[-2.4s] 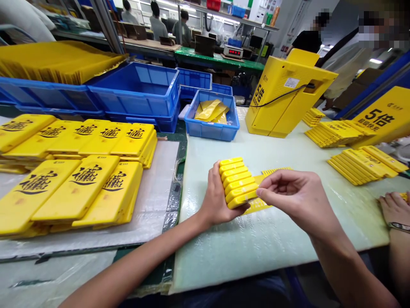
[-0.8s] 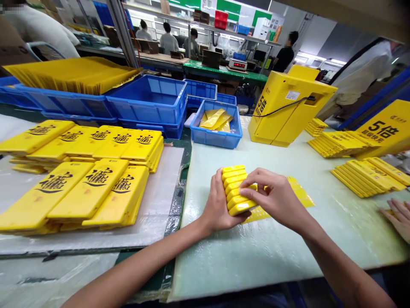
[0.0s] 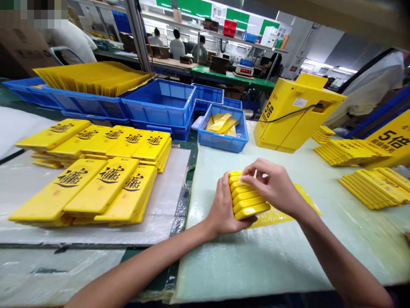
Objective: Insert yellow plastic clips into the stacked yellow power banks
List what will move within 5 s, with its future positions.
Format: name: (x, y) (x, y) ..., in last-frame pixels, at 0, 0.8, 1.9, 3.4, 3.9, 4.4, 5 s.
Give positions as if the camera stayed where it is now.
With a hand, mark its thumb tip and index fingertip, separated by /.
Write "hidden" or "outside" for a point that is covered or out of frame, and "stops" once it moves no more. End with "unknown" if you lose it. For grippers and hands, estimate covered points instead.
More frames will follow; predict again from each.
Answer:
stack of yellow power banks: (130, 195) (130, 195) (130, 195) (130, 195) (130, 195) (130, 195) (146, 200)
sheet of yellow plastic strips: (285, 208) (285, 208) (285, 208) (285, 208) (285, 208) (266, 212) (266, 209)
right hand: (246, 175)/(248, 179) (262, 164)/(261, 168) unknown

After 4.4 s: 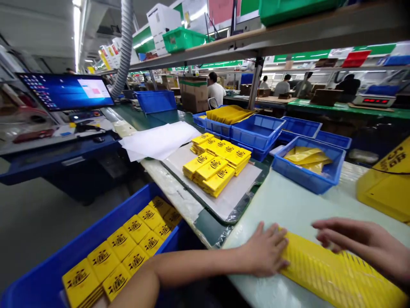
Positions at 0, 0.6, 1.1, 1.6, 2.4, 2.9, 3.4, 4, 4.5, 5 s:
stack of yellow power banks: (219, 181) (224, 184) (233, 184) (254, 156) (251, 152) (273, 177) (275, 187) (286, 207) (288, 207) (288, 203)
single yellow power bank: hidden hidden hidden hidden hidden (242, 157) (242, 157) (242, 157) (249, 145) (299, 178)
left hand: (291, 266)/(289, 239) (219, 189)/(213, 186) (230, 184)/(230, 189) (236, 165)/(235, 157) (243, 156)/(242, 160) (259, 160)/(266, 170) unknown

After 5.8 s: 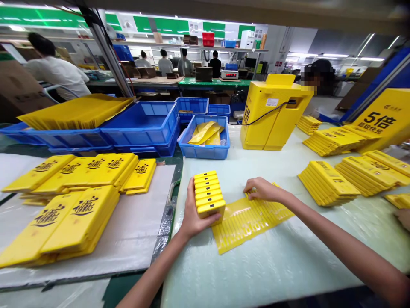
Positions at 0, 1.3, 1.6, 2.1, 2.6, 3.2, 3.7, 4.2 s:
bunch of thin yellow plastic strips: (269, 187) (218, 185) (216, 188) (231, 177) (223, 190) (233, 176) (213, 178) hidden

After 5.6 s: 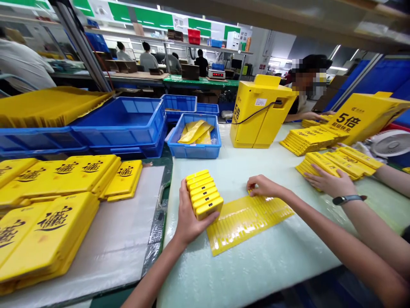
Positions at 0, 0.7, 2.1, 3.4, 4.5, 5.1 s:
bunch of thin yellow plastic strips: (254, 193) (252, 176) (216, 183) hidden hidden hidden
right hand: (251, 195)/(248, 193) (250, 171)/(253, 174) (211, 180)/(218, 170) (225, 220)/(224, 218) (213, 200)/(211, 186) (214, 199)/(210, 187)

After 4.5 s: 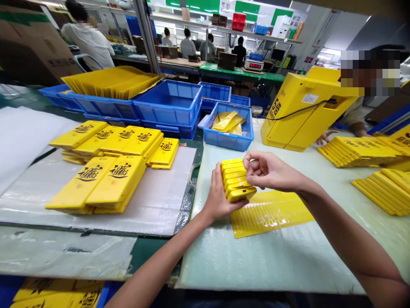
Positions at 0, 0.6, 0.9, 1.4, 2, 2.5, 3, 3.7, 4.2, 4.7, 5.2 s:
single thin yellow plastic strip: hidden hidden (282, 186) (284, 174) (241, 191) stops
right hand: (249, 184)/(247, 171) (247, 184)/(243, 172) (275, 180)/(271, 179) (282, 170)/(286, 170) (248, 183)/(249, 184) (251, 179)/(249, 171) (256, 172)/(259, 177) (244, 173)/(244, 178) (244, 172)/(243, 174) (227, 168)/(227, 170) (236, 154)/(235, 156)

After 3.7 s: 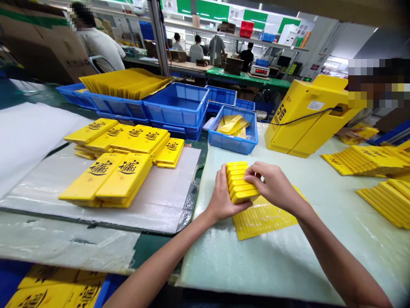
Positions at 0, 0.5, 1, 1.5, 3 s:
right hand: (248, 175)/(248, 180) (247, 174)/(246, 177) (231, 170)/(231, 171) (240, 157)/(240, 159) (246, 133)/(243, 132)

